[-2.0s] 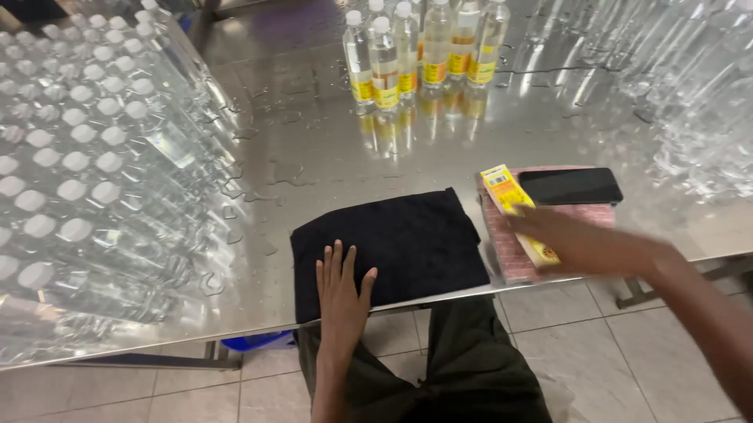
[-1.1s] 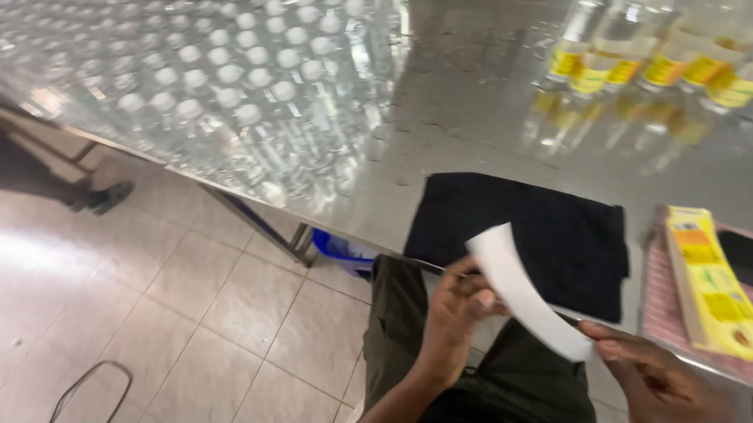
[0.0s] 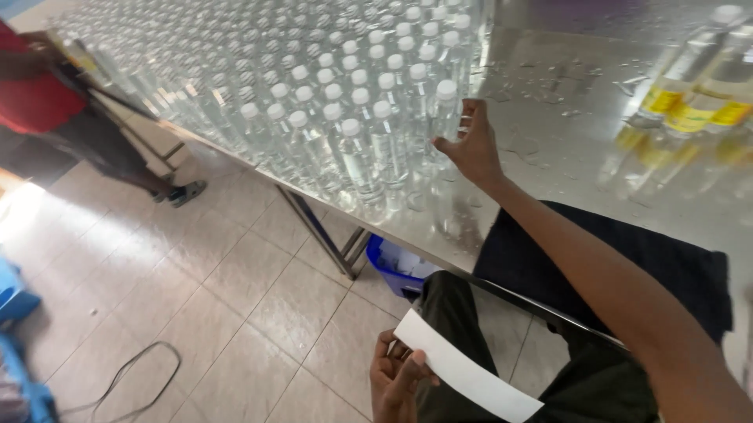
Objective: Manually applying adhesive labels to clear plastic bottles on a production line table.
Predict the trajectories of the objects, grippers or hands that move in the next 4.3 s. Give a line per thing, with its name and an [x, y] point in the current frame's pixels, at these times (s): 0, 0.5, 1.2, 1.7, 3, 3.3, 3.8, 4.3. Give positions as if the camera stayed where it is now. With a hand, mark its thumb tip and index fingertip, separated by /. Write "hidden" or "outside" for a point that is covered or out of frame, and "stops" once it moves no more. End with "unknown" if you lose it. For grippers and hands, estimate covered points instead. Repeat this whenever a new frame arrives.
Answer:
yellow adhesive label with white back: [464, 372] [508, 382] [504, 356] [485, 362] [527, 375] [575, 373] [624, 381] [635, 411]
clear plastic bottle with white cap: [446, 127] [638, 237] [626, 270] [553, 252] [637, 280] [621, 273] stops
left hand: [421, 351]/[408, 335] [464, 347]/[457, 330] [464, 314]/[456, 301] [441, 325]/[433, 311] [483, 332]/[472, 307] [525, 337]/[510, 318] [593, 377]/[588, 364] [614, 397]/[620, 388]
right hand: [431, 139]/[462, 107] [634, 215]/[648, 203] [672, 249]/[675, 236] [549, 244]/[558, 224] [638, 272]/[627, 266] [621, 289]/[622, 264] [613, 382]/[624, 356] [635, 409]/[637, 405]

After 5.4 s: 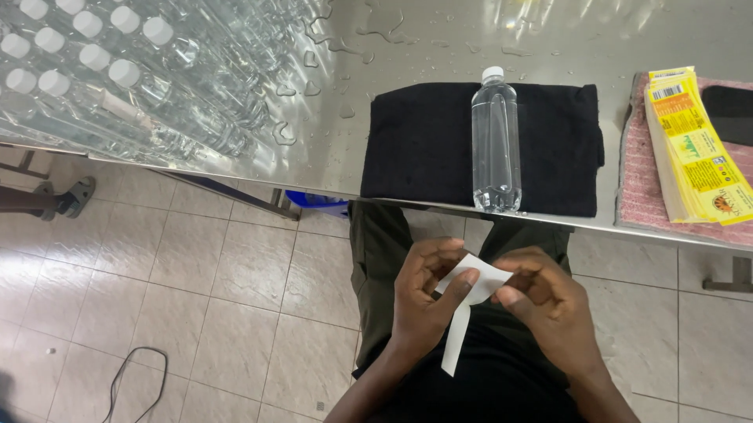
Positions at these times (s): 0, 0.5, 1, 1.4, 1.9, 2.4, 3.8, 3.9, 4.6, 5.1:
yellow adhesive label with white back: [475, 282] [448, 274] [416, 281] [407, 273] [404, 253] [430, 273] [507, 175] [512, 167] stops
white label backing strip: [455, 338] [438, 310] [389, 291] [381, 258] [355, 238] hidden hidden hidden hidden hidden
left hand: [473, 274]/[460, 246] [380, 314]/[407, 299] [393, 285]/[420, 261] [376, 255]/[404, 238] [334, 225]/[343, 216] [316, 189]/[322, 184] [481, 179]/[466, 171] [482, 160]/[464, 148] [481, 160]/[470, 144] [482, 163]/[469, 146]
right hand: [499, 290]/[496, 268] [465, 281]/[467, 283] [416, 294]/[414, 295] [411, 264]/[408, 260] [420, 260]/[420, 259] [472, 286]/[459, 274] [533, 190]/[550, 172] [535, 184]/[553, 166] [529, 185]/[542, 166] [526, 182]/[539, 169]

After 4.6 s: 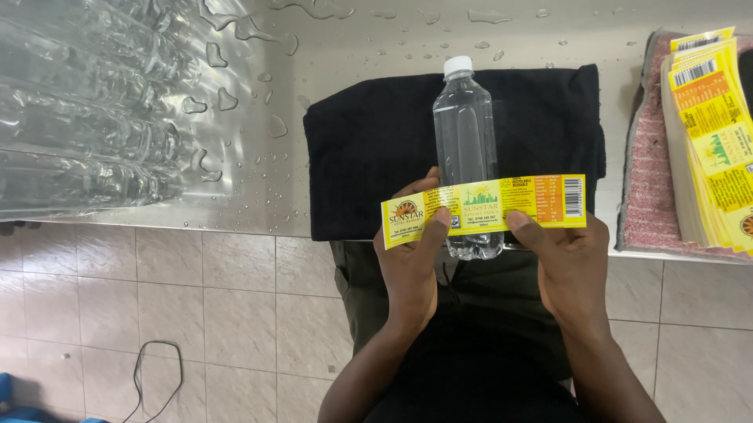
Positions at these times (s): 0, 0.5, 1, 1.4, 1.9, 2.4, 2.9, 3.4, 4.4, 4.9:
yellow adhesive label with white back: [484, 206] [484, 206] [487, 220] [479, 287] [455, 382] [452, 343] [449, 303] [448, 415] outside outside
clear plastic bottle with white cap: [467, 159] [467, 159] [468, 163] [411, 229] [396, 314] [432, 336] [590, 358] outside outside outside
left hand: [448, 214]/[432, 184] [449, 214]/[432, 184] [454, 222]/[428, 181] [376, 225]/[325, 147] [426, 327]/[291, 220] [510, 386]/[343, 232] [497, 304]/[473, 292] [473, 339]/[443, 369] [437, 200]/[409, 153] [178, 199]/[101, 219]
right hand: [511, 219]/[526, 190] [507, 218]/[522, 197] [472, 250]/[517, 201] [471, 291]/[524, 214] [414, 332]/[471, 239] [436, 328]/[471, 245] [515, 341]/[606, 263] outside outside unknown

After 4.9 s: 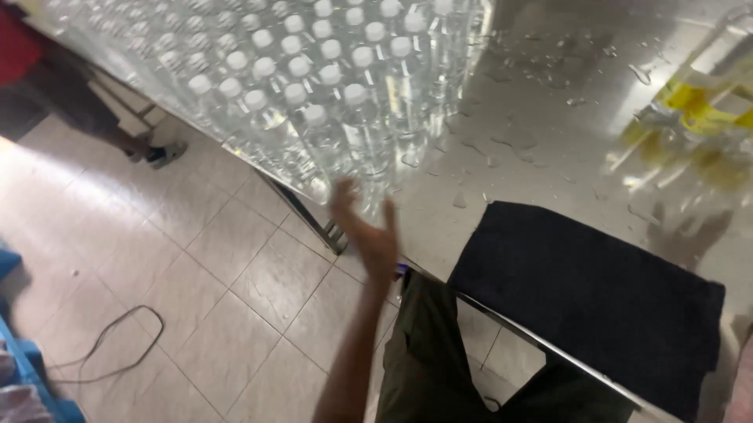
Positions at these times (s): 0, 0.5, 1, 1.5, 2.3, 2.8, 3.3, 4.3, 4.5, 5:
clear plastic bottle with white cap: [334, 159] [325, 157] [560, 252] [587, 283] [574, 275] [554, 259] [581, 279] stops
left hand: [395, 199]/[354, 182] [349, 168]/[309, 155] [581, 273]/[558, 248] [598, 271]/[557, 224] [485, 263]/[491, 250] [469, 269]/[487, 251] [486, 276]/[513, 262] outside outside outside

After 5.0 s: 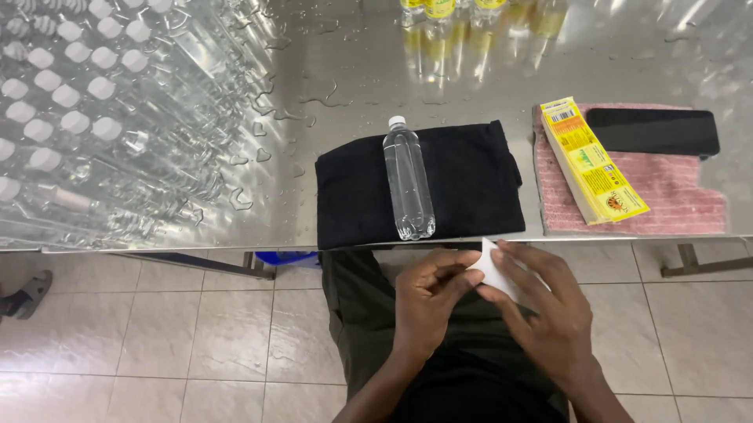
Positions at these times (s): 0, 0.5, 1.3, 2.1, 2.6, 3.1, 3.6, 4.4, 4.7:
yellow adhesive label with white back: [494, 270] [513, 274] [476, 279] [413, 296] [436, 306] [433, 297] [403, 287] [424, 231] [421, 190]
white label backing strip: hidden hidden [470, 334] [388, 312] [299, 271] hidden hidden hidden hidden
left hand: [481, 274]/[477, 256] [462, 275]/[452, 262] [423, 285]/[418, 273] [376, 305]/[402, 296] [287, 271]/[292, 265] [304, 298]/[312, 298] [387, 321]/[383, 299] [395, 251]/[394, 248] [390, 199]/[377, 186]
right hand: [487, 283]/[496, 255] [545, 266]/[550, 261] [507, 280]/[511, 275] [409, 316]/[405, 315] [483, 320]/[481, 311] [479, 319]/[480, 305] [418, 385]/[400, 350] [449, 245]/[463, 236] [445, 204]/[460, 191]

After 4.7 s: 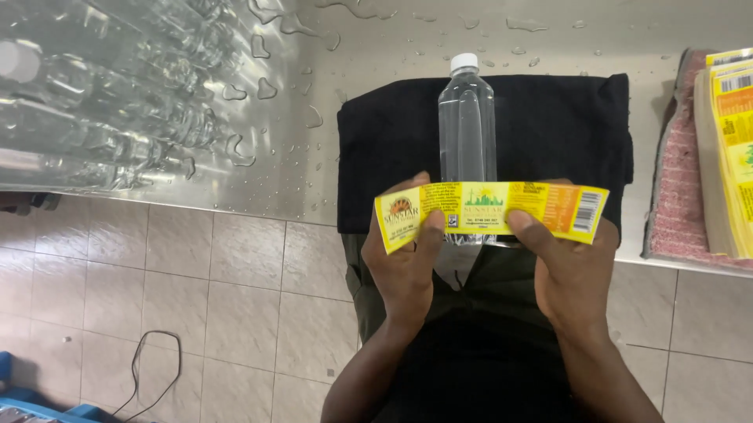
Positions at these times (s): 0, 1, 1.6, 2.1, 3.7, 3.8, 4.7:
clear plastic bottle with white cap: [468, 150] [468, 150] [476, 160] [452, 248] [583, 360] [614, 304] [637, 288]
yellow adhesive label with white back: [487, 209] [481, 197] [485, 197] [535, 318] [452, 348] [502, 279] [534, 291]
left hand: [440, 214]/[421, 186] [442, 198]/[434, 198] [456, 215]/[442, 187] [446, 329]/[395, 177] outside outside [517, 303]/[490, 238]
right hand: [514, 217]/[535, 197] [506, 204]/[521, 188] [477, 235]/[514, 191] [524, 341]/[555, 245] [531, 367]/[569, 404] [543, 340]/[599, 288] [588, 346]/[663, 233]

